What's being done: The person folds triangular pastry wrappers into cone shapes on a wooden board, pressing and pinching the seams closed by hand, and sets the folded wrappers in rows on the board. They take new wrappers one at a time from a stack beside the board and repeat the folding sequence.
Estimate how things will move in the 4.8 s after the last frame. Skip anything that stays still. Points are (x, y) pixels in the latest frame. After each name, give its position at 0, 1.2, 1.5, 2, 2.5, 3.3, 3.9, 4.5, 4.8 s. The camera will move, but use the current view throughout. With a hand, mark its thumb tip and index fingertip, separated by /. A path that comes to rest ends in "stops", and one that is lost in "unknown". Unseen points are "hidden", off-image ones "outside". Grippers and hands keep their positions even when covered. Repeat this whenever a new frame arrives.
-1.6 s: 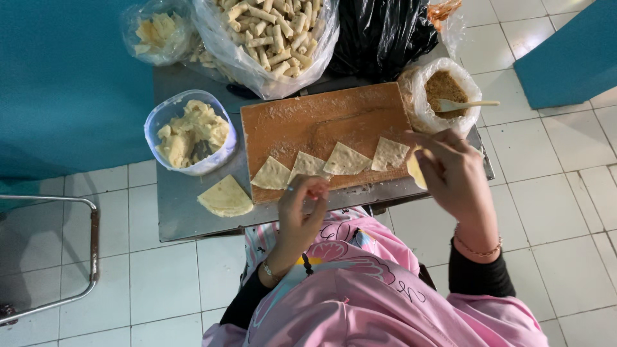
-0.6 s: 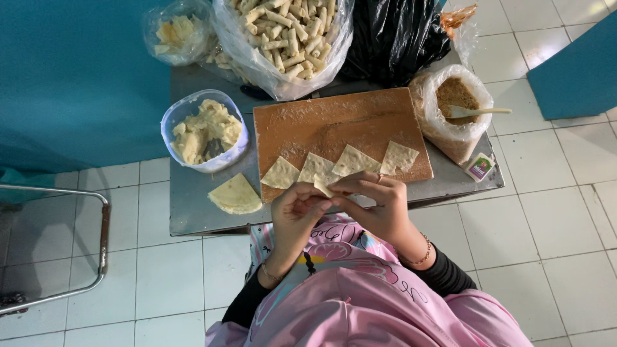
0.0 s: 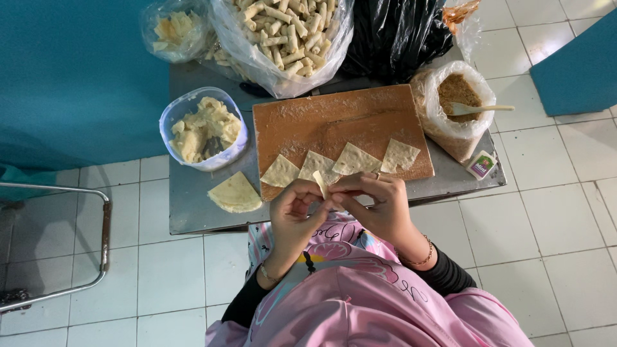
triangular pastry wrapper: (321, 184) (324, 183) (324, 185) (328, 177) (334, 174) (328, 193) (327, 194) (327, 184) (325, 179)
triangular pastry wrapper: (319, 182) (319, 184) (321, 186) (323, 178) (331, 175) (323, 187) (325, 177) (307, 179) (302, 183)
left hand: (330, 205)/(321, 192) (333, 203)/(322, 200) (327, 204)/(320, 203) (329, 201)/(322, 190) (322, 196)/(319, 184) (316, 195)/(317, 187) (316, 190)/(310, 190) (297, 189)/(285, 186) (305, 181)/(287, 164)
right hand: (336, 197)/(334, 187) (333, 201)/(330, 192) (333, 202)/(330, 196) (334, 197)/(332, 191) (330, 193)/(328, 186) (336, 186)/(335, 179) (329, 189)/(332, 181) (349, 177)/(348, 176) (344, 179)/(346, 176)

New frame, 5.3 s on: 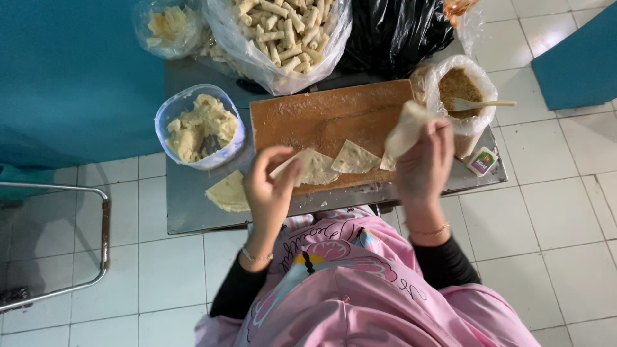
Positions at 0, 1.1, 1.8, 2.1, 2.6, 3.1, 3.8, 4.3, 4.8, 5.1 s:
triangular pastry wrapper: (405, 130) (383, 104) (387, 105) (389, 105) stops
triangular pastry wrapper: (292, 166) (367, 119) (356, 114) stops
stack of triangular pastry wrappers: (228, 193) (228, 193) (228, 193) (228, 193) (236, 193) (288, 183) (284, 180) (292, 176) (301, 182) (306, 181)
left hand: (299, 161)/(290, 152) (361, 99)/(364, 97) (340, 99)/(341, 91) (250, 165)/(241, 167) (237, 189)/(222, 179) (299, 185)/(288, 162) (298, 191)/(290, 176) (302, 191)/(290, 183) (299, 195)/(285, 187) (292, 193)/(285, 184)
right hand: (437, 122)/(431, 127) (380, 124)/(385, 118) (361, 112)/(369, 107) (363, 109)/(369, 101) (343, 145)/(339, 134) (307, 190)/(309, 168) (311, 179)/(307, 171) (309, 193)/(308, 184) (328, 167)/(324, 164) (337, 159)/(335, 158)

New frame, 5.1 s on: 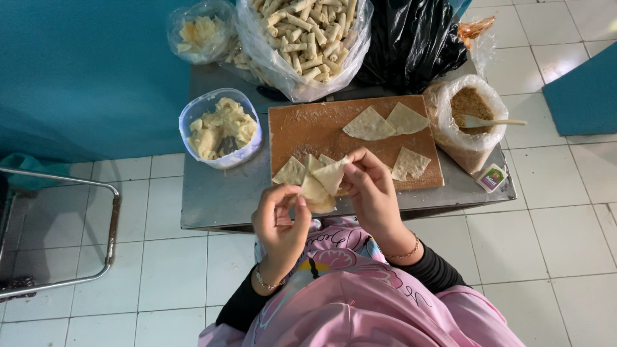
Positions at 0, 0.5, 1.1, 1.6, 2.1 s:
left hand: (302, 199)/(296, 189) (312, 196)/(305, 189) (312, 196)/(308, 195) (306, 203)/(298, 196) (314, 200)/(309, 196)
right hand: (348, 168)/(345, 167) (325, 196)/(328, 191) (331, 196)/(331, 192) (340, 193)/(336, 190) (332, 199)/(324, 186)

